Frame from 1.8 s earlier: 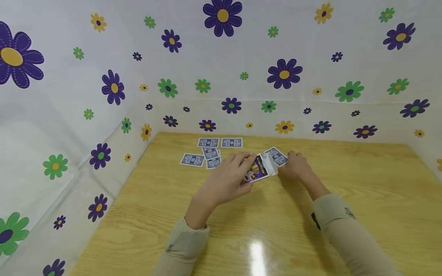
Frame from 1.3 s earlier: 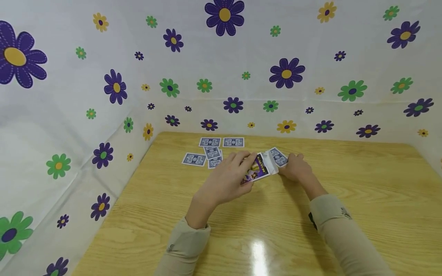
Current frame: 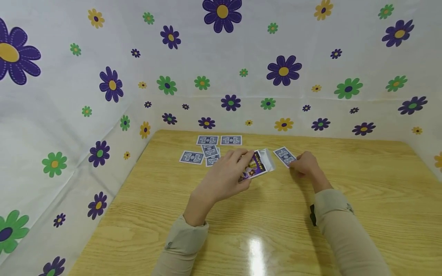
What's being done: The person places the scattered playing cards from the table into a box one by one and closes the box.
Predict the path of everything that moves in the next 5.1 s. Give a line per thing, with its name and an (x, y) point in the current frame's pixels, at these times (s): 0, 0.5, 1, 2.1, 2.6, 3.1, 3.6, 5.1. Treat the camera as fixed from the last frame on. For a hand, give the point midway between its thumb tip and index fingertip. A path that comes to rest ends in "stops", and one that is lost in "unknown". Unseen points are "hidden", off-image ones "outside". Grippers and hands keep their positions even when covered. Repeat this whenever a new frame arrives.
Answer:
blue-backed playing card: (285, 157) (286, 157) (286, 155) (294, 143) (297, 146) (291, 149) (287, 154) (278, 159)
left hand: (243, 163) (242, 165) (242, 164) (243, 162) (244, 162) (248, 161) (250, 162) (253, 165)
right hand: (281, 162) (279, 164) (281, 159) (292, 143) (297, 143) (296, 144) (291, 149) (282, 154)

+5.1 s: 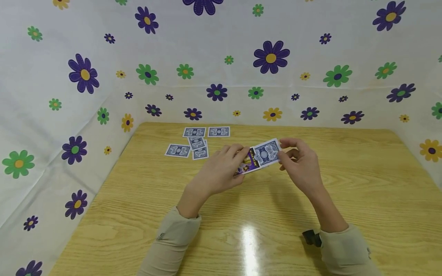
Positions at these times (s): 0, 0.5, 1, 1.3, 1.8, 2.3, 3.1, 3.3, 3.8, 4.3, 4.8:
purple playing card box: (245, 161) (245, 161) (246, 160) (246, 160) (247, 160) (247, 150) (247, 147) (250, 144) (266, 146) (274, 147) (276, 151)
blue-backed playing card: (264, 153) (258, 155) (253, 157) (249, 158) hidden hidden hidden hidden hidden hidden hidden
left hand: (238, 159) (238, 159) (237, 158) (238, 159) (238, 158) (236, 150) (236, 145) (236, 144) (250, 148) (248, 150) (210, 147)
right hand: (268, 148) (263, 150) (258, 153) (255, 155) (251, 157) (258, 154) (246, 154) (248, 152) (256, 148) (262, 148) (264, 150)

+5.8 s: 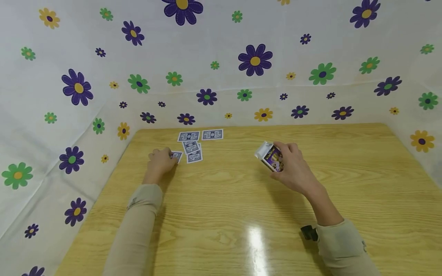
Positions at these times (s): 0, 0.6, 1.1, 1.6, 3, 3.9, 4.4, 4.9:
purple playing card box: (274, 158) (273, 160) (274, 161) (274, 163) (270, 166) (267, 168) stops
blue-backed playing card: (171, 156) (164, 161) (163, 165) (166, 167) (231, 146) (241, 156) stops
left hand: (169, 157) (158, 160) (155, 162) (159, 164) (216, 147) (223, 152) stops
right hand: (262, 158) (263, 159) (264, 160) (264, 162) (260, 165) (255, 167) stops

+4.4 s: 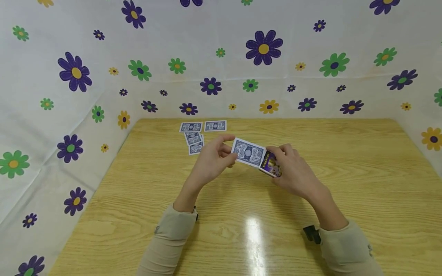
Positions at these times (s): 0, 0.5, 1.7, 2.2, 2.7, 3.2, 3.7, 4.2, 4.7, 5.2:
blue-backed playing card: (249, 153) (248, 153) (258, 158) (264, 162) hidden hidden hidden hidden hidden hidden
blue-backed playing card: (193, 137) (193, 137) (193, 137) (193, 137) (193, 137) (193, 137) (193, 137) (193, 138) (189, 140) (182, 142)
left hand: (229, 146) (227, 147) (239, 151) (245, 157) (246, 159) (237, 152) (210, 143) (193, 141) (190, 146) (176, 147)

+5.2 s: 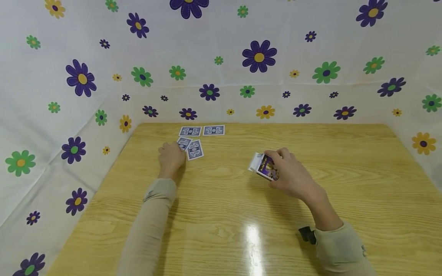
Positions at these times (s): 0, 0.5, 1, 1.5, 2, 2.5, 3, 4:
blue-backed playing card: (182, 145) (177, 149) (175, 154) (174, 158) (175, 161) (178, 159) (193, 155) (232, 162)
left hand: (175, 150) (168, 154) (167, 159) (166, 163) (164, 164) (165, 157) (178, 150) (216, 149)

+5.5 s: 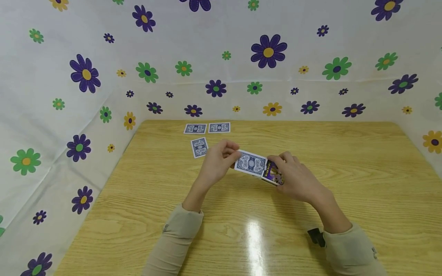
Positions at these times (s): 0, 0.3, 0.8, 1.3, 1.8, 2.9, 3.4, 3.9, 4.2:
purple playing card box: (274, 172) (273, 173) (273, 172) (275, 171) (275, 169) (277, 168) (280, 168) stops
blue-backed playing card: (251, 163) (251, 164) (260, 165) (265, 166) (271, 168) hidden hidden hidden hidden
left hand: (232, 151) (233, 152) (241, 153) (245, 156) (254, 162) (228, 149) (205, 147) (199, 148) (196, 151)
right hand: (262, 170) (261, 171) (262, 170) (263, 170) (263, 168) (265, 166) (269, 165) stops

